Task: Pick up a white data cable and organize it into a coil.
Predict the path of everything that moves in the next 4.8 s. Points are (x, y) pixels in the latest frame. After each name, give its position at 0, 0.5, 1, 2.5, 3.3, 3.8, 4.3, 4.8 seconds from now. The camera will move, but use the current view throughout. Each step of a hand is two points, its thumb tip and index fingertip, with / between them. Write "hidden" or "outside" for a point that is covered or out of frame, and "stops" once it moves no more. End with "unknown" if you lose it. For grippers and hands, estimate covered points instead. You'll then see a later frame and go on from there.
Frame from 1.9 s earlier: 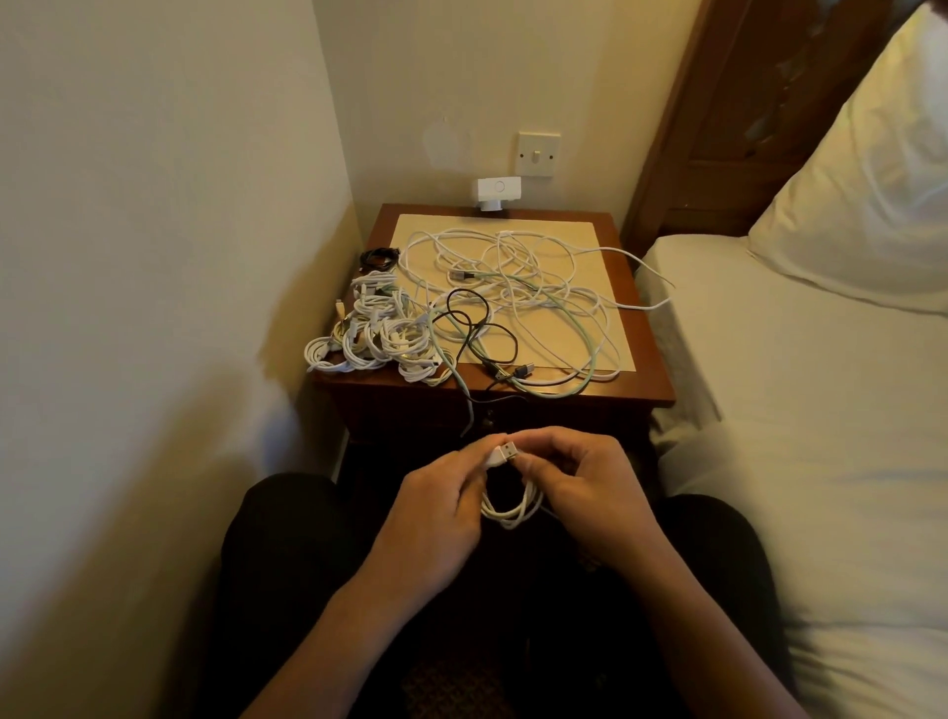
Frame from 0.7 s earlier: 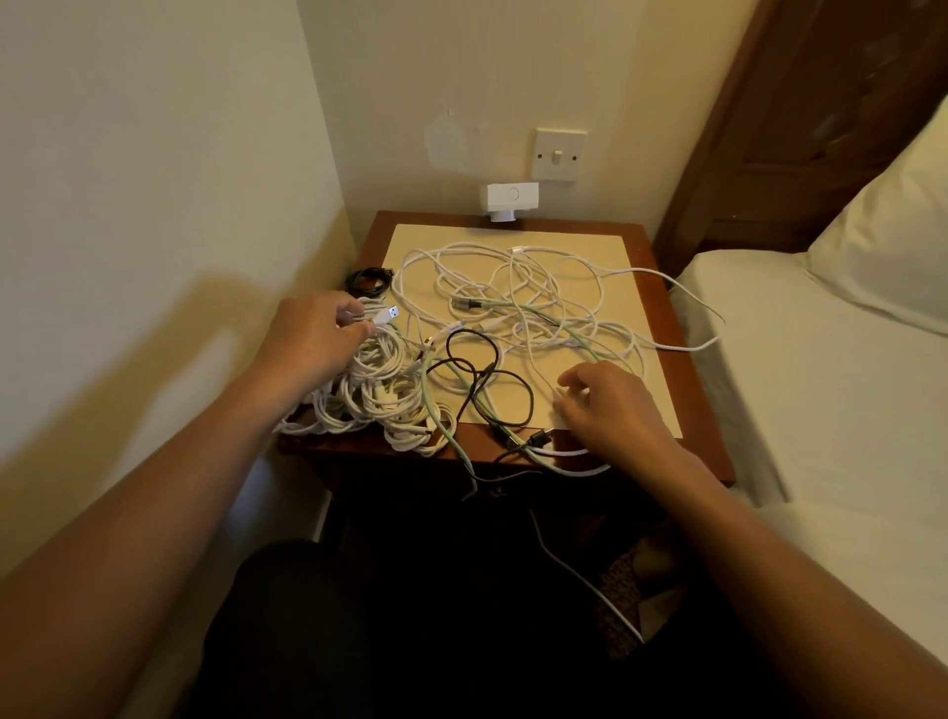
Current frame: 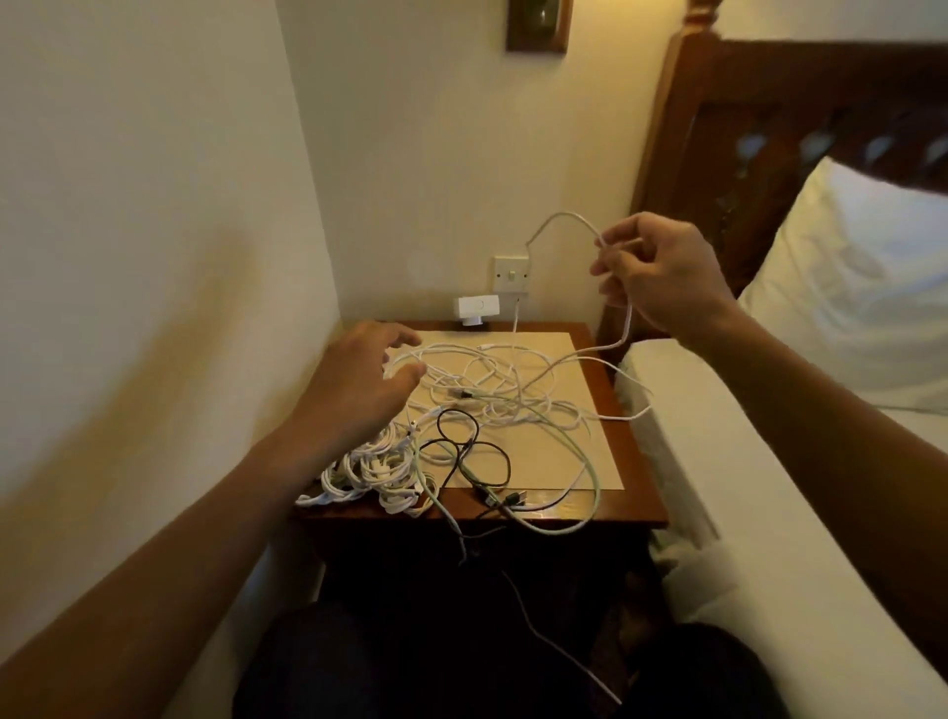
white data cable: (369, 444) (362, 465) stops
white data cable: (607, 259) outside (705, 148) (604, 348) (533, 433) (529, 438) (543, 444) (502, 440)
left hand: (424, 360)/(422, 338) (520, 257)/(524, 277) (543, 246)/(548, 276) (482, 428)/(495, 474) (480, 573)/(488, 625) (431, 469)/(434, 508) (367, 438)/(354, 485) (433, 426)/(428, 471)
right hand: (607, 247)/(598, 242) outside (832, 110)/(765, 175) (628, 328)/(610, 368) (559, 385)/(546, 391) (583, 420)/(592, 455) (663, 461)/(664, 482) (545, 422)/(516, 451)

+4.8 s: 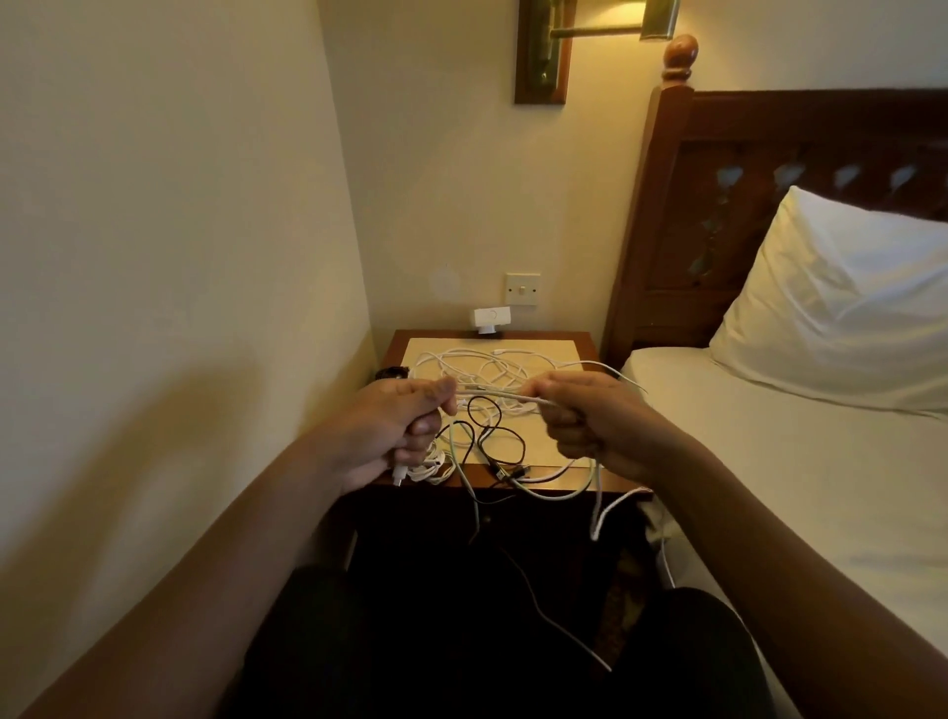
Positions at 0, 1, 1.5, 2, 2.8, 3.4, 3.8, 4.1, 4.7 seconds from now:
white data cable: (504, 394) (510, 383) (485, 404) (435, 359) (468, 395) (461, 446) (460, 401) (489, 425) (396, 423)
left hand: (454, 380)/(449, 412) (485, 389)/(524, 405) (482, 379)/(504, 393) (407, 339)/(412, 369) (449, 357)/(459, 380) (458, 420)/(491, 456) (449, 349)/(490, 366) (491, 405)/(508, 439) (395, 379)/(386, 413)
right hand: (536, 382)/(514, 403) (539, 378)/(526, 392) (486, 402)/(502, 422) (569, 371)/(562, 397) (534, 415)/(509, 399) (485, 398)/(487, 409) (475, 455)/(478, 486) (469, 460)/(474, 481) (615, 433)/(595, 434)

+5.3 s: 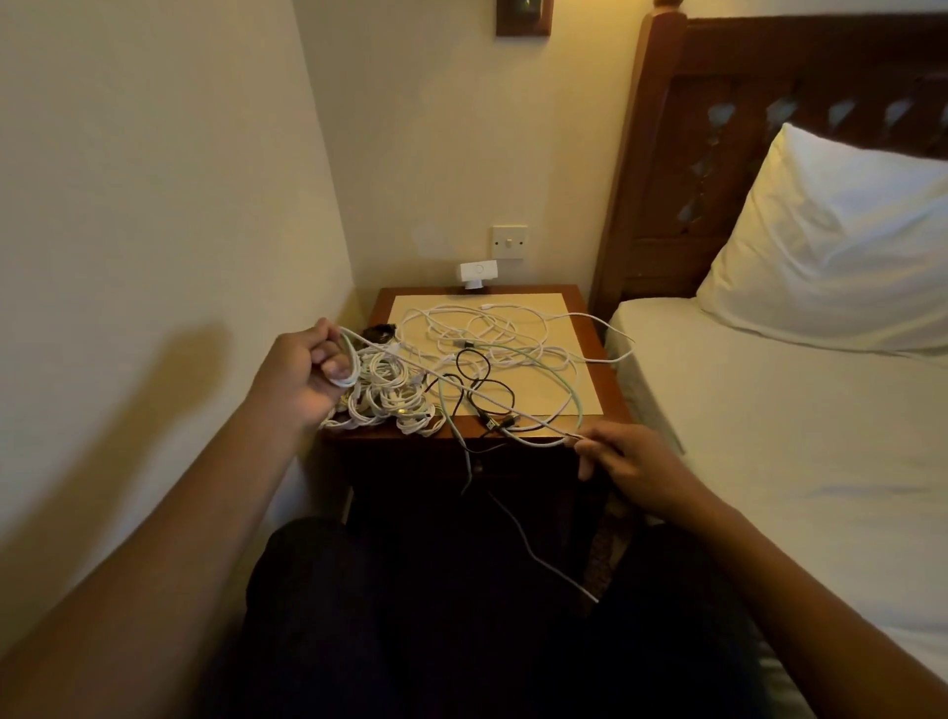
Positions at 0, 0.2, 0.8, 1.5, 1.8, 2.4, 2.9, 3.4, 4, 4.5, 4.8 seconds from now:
white data cable: (348, 360) (339, 380) (445, 396) (440, 429) (417, 417) (459, 441) (473, 458) (467, 448) (457, 428) (475, 436) (479, 444)
left hand: (330, 326)/(333, 336) (322, 351)/(326, 359) (448, 356)/(447, 385) (446, 394)/(476, 430) (415, 373)/(415, 410) (441, 399)/(447, 433) (458, 417)/(483, 429) (451, 420)/(454, 444) (425, 411)/(448, 421) (445, 416)/(469, 417) (457, 420)/(485, 424)
right hand: (580, 442)/(568, 457) (578, 435)/(564, 461) (514, 461)/(504, 417) (476, 392)/(472, 405) (543, 383)/(529, 391) (493, 423)/(483, 420) (460, 435)/(452, 450) (464, 469)/(459, 475) (493, 455)/(484, 448) (505, 444)/(493, 436) (501, 471)/(480, 472)

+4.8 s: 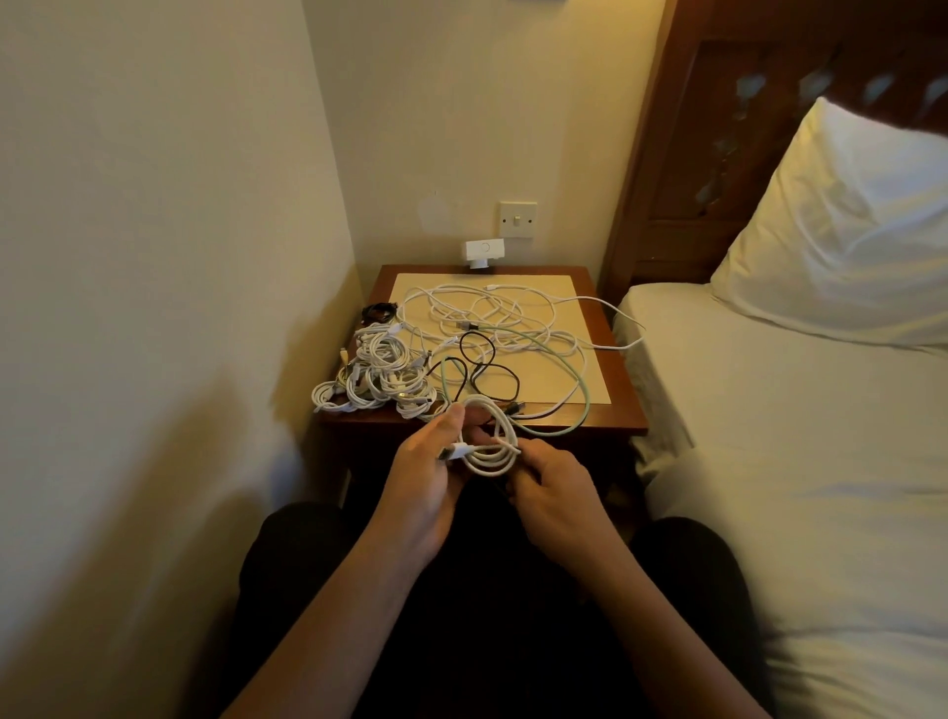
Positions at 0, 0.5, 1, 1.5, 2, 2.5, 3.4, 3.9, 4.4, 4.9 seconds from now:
white data cable: (484, 436) (472, 452) (470, 497) (472, 493) (481, 488) (477, 493) (474, 477) (474, 493) (485, 500) (467, 480)
left hand: (462, 410)/(492, 415) (451, 410)/(479, 419) (467, 417)/(483, 486) (475, 454)/(487, 468) (476, 481)/(483, 491) (479, 476)/(492, 478) (436, 448)/(467, 448) (465, 438)/(457, 430) (466, 497)/(477, 463) (451, 477)/(454, 446)
right hand: (507, 464)/(485, 464) (489, 472)/(490, 437) (491, 451)/(485, 446) (484, 473)/(481, 456) (491, 470)/(480, 454) (490, 485)/(487, 432) (496, 469)/(486, 452) (493, 475)/(478, 459) (496, 468)/(475, 453) (478, 483)/(472, 453)

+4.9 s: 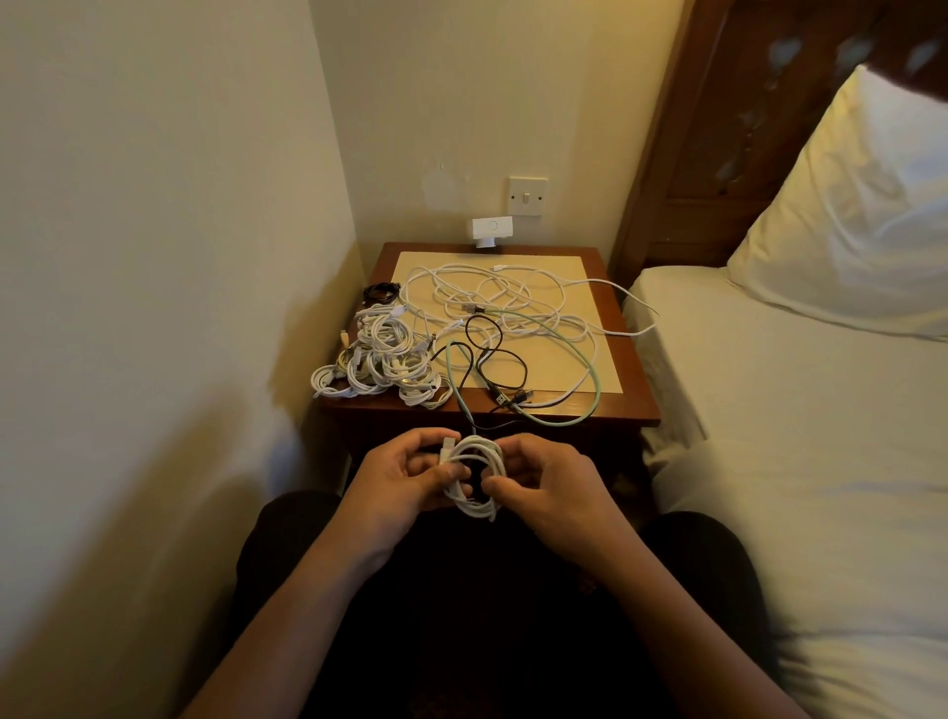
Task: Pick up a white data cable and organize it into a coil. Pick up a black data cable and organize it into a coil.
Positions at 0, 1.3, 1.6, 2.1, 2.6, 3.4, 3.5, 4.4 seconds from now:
white data cable: (474, 476) (413, 352) (414, 349) (415, 357) stops
black data cable: (496, 356) (496, 356) (494, 353) (541, 200) (581, 190) (573, 253) (581, 286) (512, 305)
left hand: (458, 473)/(460, 439) (413, 347)/(388, 319) (400, 339)/(374, 317) (461, 251)/(457, 234) (518, 187)/(523, 212) (441, 251)/(443, 289) (504, 277)/(504, 325) (445, 286)/(446, 318)
right hand: (486, 479)/(480, 448) (499, 336)/(503, 323) (495, 325)/(497, 334) (564, 145)/(558, 145) (654, 189)/(638, 209) (735, 243)/(735, 276) (728, 268)/(727, 299) (547, 339)/(530, 328)

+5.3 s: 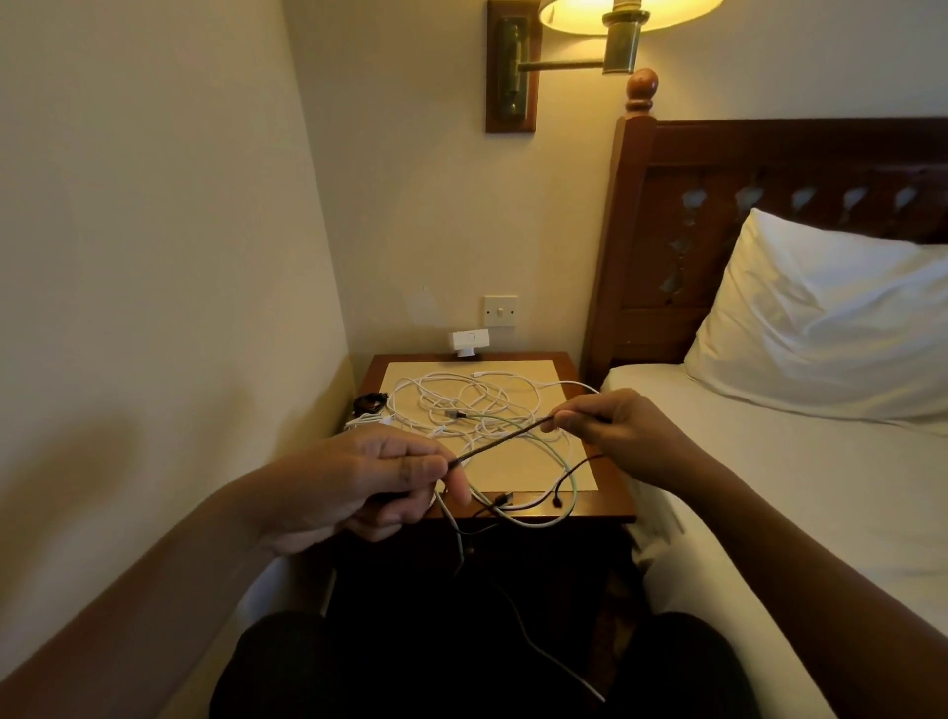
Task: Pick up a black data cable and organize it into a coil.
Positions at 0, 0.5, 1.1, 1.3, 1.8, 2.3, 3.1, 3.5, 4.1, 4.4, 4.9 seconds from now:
black data cable: (501, 439) (506, 438) (469, 463) (449, 445) (436, 499) (401, 456) (452, 500) (452, 519) (429, 531) (452, 527) (472, 543)
left hand: (451, 469)/(464, 508) (403, 460)/(409, 487) (455, 464)/(484, 488) (406, 434)/(452, 424) (437, 476)/(463, 486) (386, 403)/(412, 395) (436, 483)/(438, 520) (431, 496)/(452, 523) (403, 498)/(421, 504) (427, 507)/(456, 512) (454, 536)/(466, 530)
right hand: (559, 413)/(539, 421) (622, 443)/(607, 458) (473, 474)/(460, 474) (480, 488)/(458, 504) (453, 478)/(447, 492) (433, 563)/(410, 553) (485, 512)/(469, 500) (475, 520)/(459, 517) (485, 536)/(465, 543) (494, 544)/(480, 522) (496, 548)/(483, 529)

